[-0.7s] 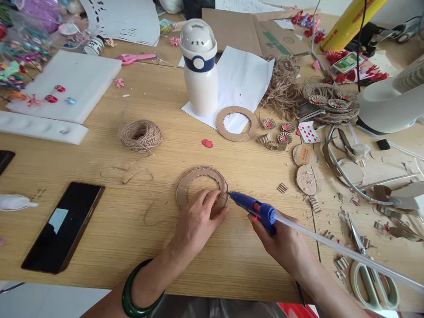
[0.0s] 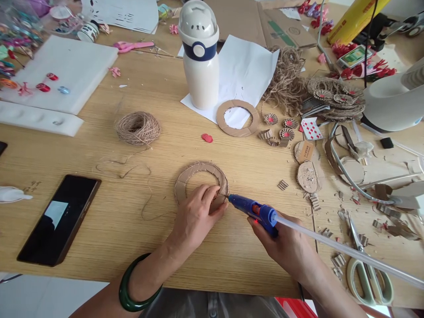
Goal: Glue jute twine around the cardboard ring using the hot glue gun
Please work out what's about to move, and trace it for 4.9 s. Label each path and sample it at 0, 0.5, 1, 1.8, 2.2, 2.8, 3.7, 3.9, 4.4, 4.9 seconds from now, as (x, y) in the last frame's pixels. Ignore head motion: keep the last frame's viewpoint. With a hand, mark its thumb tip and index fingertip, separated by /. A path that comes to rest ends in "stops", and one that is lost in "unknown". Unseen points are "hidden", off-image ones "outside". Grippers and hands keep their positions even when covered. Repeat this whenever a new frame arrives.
blue hot glue gun: (256, 212) (258, 207) (256, 206) (263, 197) (261, 199) (262, 201) (260, 207) (270, 199) (267, 199) (262, 203)
left hand: (223, 200)/(222, 190) (224, 199)/(221, 190) (224, 200)/(221, 190) (217, 207)/(220, 201) (217, 207)/(219, 203) (217, 208)/(218, 208) (217, 208)/(217, 210) (219, 204)/(218, 205) (220, 205)/(218, 199) (220, 205)/(220, 199)
right hand: (253, 215)/(260, 227) (253, 214)/(262, 224) (252, 210)/(257, 220) (256, 203)/(262, 216) (253, 206)/(258, 216) (256, 208)/(262, 220) (256, 214)/(267, 229) (261, 207)/(267, 221) (260, 206)/(268, 220) (258, 210)/(267, 225)

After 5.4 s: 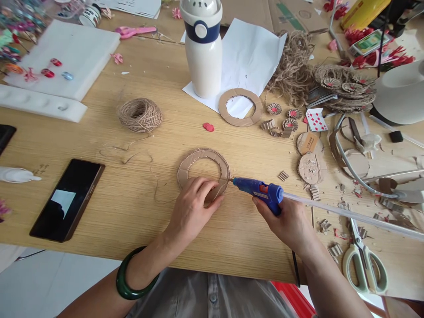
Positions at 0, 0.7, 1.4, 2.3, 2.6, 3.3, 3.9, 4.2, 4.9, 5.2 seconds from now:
left hand: (220, 193)/(219, 187) (220, 194)/(219, 187) (220, 194)/(219, 187) (220, 193)/(219, 187) (220, 194)/(219, 187) (220, 193)/(219, 188) (213, 200)/(218, 191) (214, 200)/(218, 192) stops
right hand: (256, 198)/(262, 208) (258, 196)/(262, 203) (256, 196)/(265, 212) (257, 195)/(269, 214) (258, 197)/(275, 216) (256, 204)/(267, 218) (257, 203)/(263, 213) (257, 204)/(265, 216) (257, 203)/(264, 213) (256, 205)/(264, 213)

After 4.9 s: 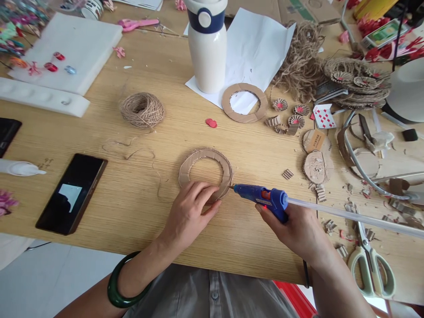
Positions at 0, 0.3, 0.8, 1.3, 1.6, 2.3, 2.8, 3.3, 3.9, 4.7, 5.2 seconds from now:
blue hot glue gun: (266, 197) (264, 197) (269, 193) (270, 189) (266, 190) (266, 190) (271, 191) (268, 193) (268, 193) (279, 180) (275, 179)
left hand: (217, 198)/(220, 189) (218, 197)/(221, 189) (218, 198)/(220, 189) (221, 197)/(220, 192) (221, 198)/(222, 194) (220, 200)/(227, 197) (219, 198)/(223, 199) (219, 199)/(223, 200) (221, 199)/(221, 201) (234, 186)/(231, 187) (218, 203)/(218, 197)
right hand: (259, 202)/(267, 212) (258, 203)/(266, 212) (263, 200)/(274, 215) (262, 197)/(277, 216) (259, 197)/(279, 219) (259, 196)/(273, 217) (262, 198)/(278, 217) (262, 200)/(279, 218) (262, 199)/(278, 218) (268, 187)/(274, 204) (266, 185)/(274, 203)

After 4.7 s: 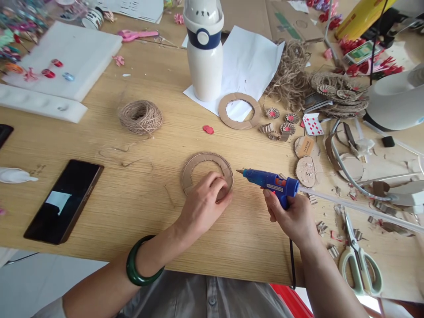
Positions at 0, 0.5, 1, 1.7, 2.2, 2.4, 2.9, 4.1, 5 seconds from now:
twine-edged cardboard ring: (207, 177) (207, 177) (206, 177) (205, 178) (205, 178) (205, 178) (205, 178) (215, 174) (214, 167)
left hand: (231, 190)/(228, 191) (216, 207)/(216, 201) (191, 206)/(199, 206) (162, 226)/(158, 210) (159, 225)/(159, 213) (157, 226)/(159, 214) (162, 226)/(166, 216) (230, 185)/(230, 188) (229, 183)/(226, 183)
right hand: (264, 191)/(270, 207) (261, 189)/(269, 206) (261, 185)/(270, 205) (262, 180)/(265, 197) (262, 181)/(263, 198) (264, 180)/(264, 195) (265, 181)/(263, 196) (269, 184)/(263, 193) (271, 187)/(268, 196)

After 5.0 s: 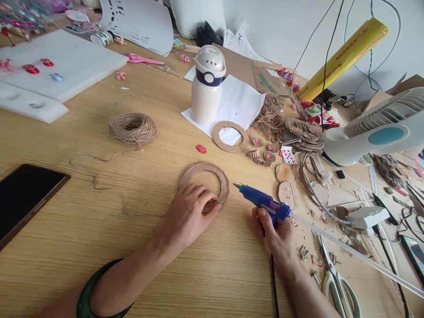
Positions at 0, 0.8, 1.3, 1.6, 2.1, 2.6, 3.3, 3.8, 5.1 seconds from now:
blue hot glue gun: (266, 203) (263, 211) (261, 211) (260, 214) (261, 214) (268, 215) (264, 209) (261, 209) (261, 211)
right hand: (259, 207)/(255, 218) (256, 215)/(264, 234) (254, 216)/(258, 227) (253, 219)/(257, 229) (255, 220)/(257, 226) (259, 220)/(261, 230) (255, 216)/(262, 233) (251, 216)/(254, 225) (250, 218)/(259, 233)

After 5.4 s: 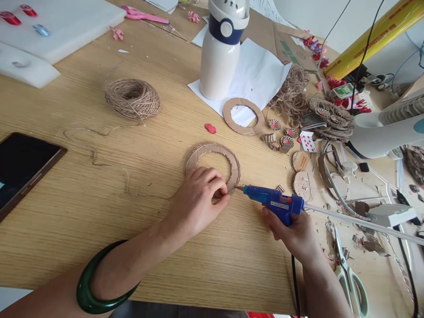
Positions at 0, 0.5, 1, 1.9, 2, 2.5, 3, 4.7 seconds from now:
blue hot glue gun: (276, 201) (285, 198) (279, 200) (276, 200) (275, 200) (275, 200) (271, 209) (272, 204)
twine-edged cardboard ring: (213, 169) (212, 168) (206, 175) stops
left hand: (225, 192)/(224, 195) (222, 195)/(226, 191) (225, 196)/(225, 193) (222, 197)/(223, 193) (222, 197)/(223, 193) (222, 197)/(226, 188) (222, 196)/(229, 180) (224, 195)/(225, 195)
right hand: (263, 206)/(268, 219) (269, 206)/(276, 223) (267, 207)/(274, 224) (264, 206)/(265, 220) (263, 206)/(265, 220) (263, 208)/(263, 217) (260, 214)/(269, 230) (260, 211)/(267, 224)

